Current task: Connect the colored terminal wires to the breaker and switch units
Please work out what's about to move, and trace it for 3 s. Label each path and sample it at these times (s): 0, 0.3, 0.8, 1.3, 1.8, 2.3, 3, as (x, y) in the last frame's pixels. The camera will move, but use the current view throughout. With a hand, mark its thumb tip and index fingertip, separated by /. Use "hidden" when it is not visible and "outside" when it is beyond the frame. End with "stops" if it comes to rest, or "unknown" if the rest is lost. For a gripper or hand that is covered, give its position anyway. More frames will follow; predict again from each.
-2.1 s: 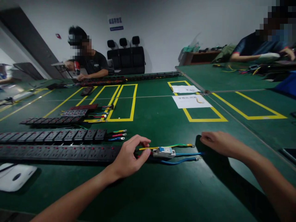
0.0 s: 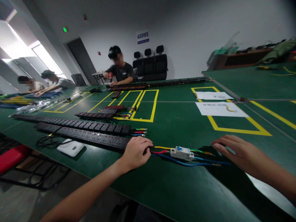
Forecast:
white circuit breaker with colored wires: (182, 154) (182, 154) (178, 151) (175, 150) (173, 149) (168, 150) (142, 146)
long gray socket strip: (86, 136) (86, 136) (86, 136) (86, 136) (84, 134) (80, 136) (67, 133)
left hand: (148, 149)/(153, 147) (149, 152)/(151, 141) (159, 154)/(165, 151) (159, 153)/(164, 151) (135, 148)/(136, 140) (138, 153)/(133, 143) (116, 148)/(114, 140)
right hand: (214, 145)/(211, 146) (200, 162)/(192, 143) (187, 155)/(183, 152) (183, 154)/(178, 152) (182, 154)/(177, 151) (176, 155)/(171, 152) (148, 152)/(145, 149)

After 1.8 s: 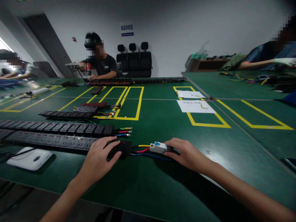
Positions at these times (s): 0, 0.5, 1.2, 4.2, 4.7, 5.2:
white circuit breaker with colored wires: (159, 147) (154, 149) (127, 148) (123, 147) stops
long gray socket strip: (51, 141) (45, 143) (23, 141) (57, 135) stops
black switch unit strip with wires: (66, 115) (66, 115) (66, 115) (69, 111) (74, 107) (83, 96)
left hand: (119, 152)/(120, 142) (122, 156)/(117, 146) (97, 153)/(95, 144) (89, 115)/(91, 111) (93, 108)/(94, 100) (103, 95)/(103, 86)
right hand: (167, 153)/(162, 150) (161, 154)/(157, 151) (134, 154)/(131, 151) (182, 141)/(176, 140) stops

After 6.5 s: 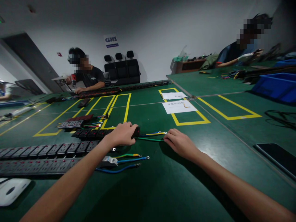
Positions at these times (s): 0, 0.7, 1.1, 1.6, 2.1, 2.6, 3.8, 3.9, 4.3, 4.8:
left hand: (134, 139)/(138, 127) (169, 161)/(167, 143) (169, 163)/(166, 146) (169, 163)/(166, 147) (168, 163)/(167, 148) (167, 165)/(166, 148) (168, 163)/(167, 148) (169, 164)/(167, 149) (165, 153)/(164, 147) (160, 147)/(162, 146)
right hand: (166, 140)/(165, 141) (168, 142)/(170, 143) (166, 142)/(173, 146) (165, 142)/(173, 146) (165, 140)/(171, 145) (165, 142)/(170, 147) (164, 140)/(170, 144) stops

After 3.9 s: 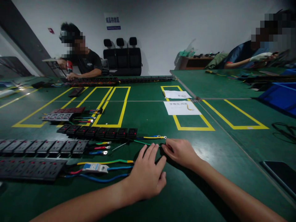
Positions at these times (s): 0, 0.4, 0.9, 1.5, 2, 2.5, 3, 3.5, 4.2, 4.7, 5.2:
left hand: (166, 174)/(166, 156) (163, 162)/(163, 154) (159, 153)/(160, 152) (158, 153)/(160, 150) (158, 154)/(160, 150) (158, 155)/(160, 148) (156, 152)/(159, 147) (157, 150)/(160, 148) (159, 152)/(161, 146) stops
right hand: (164, 145)/(169, 150) (164, 144)/(169, 150) (164, 143)/(168, 148) (164, 143)/(168, 149) (174, 137)/(172, 134) (170, 144)/(166, 141) (170, 141)/(167, 141) (171, 145)/(167, 144) (170, 145)/(167, 146) (170, 148)/(165, 147) (169, 147)/(164, 147)

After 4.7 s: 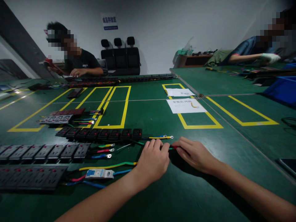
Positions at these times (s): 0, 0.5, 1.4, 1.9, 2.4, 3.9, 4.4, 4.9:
left hand: (167, 154)/(168, 148) (167, 154)/(168, 149) (168, 150)/(167, 152) stops
right hand: (178, 148)/(172, 148) (178, 148)/(172, 147) (183, 146)/(183, 153) (181, 148)/(184, 155) stops

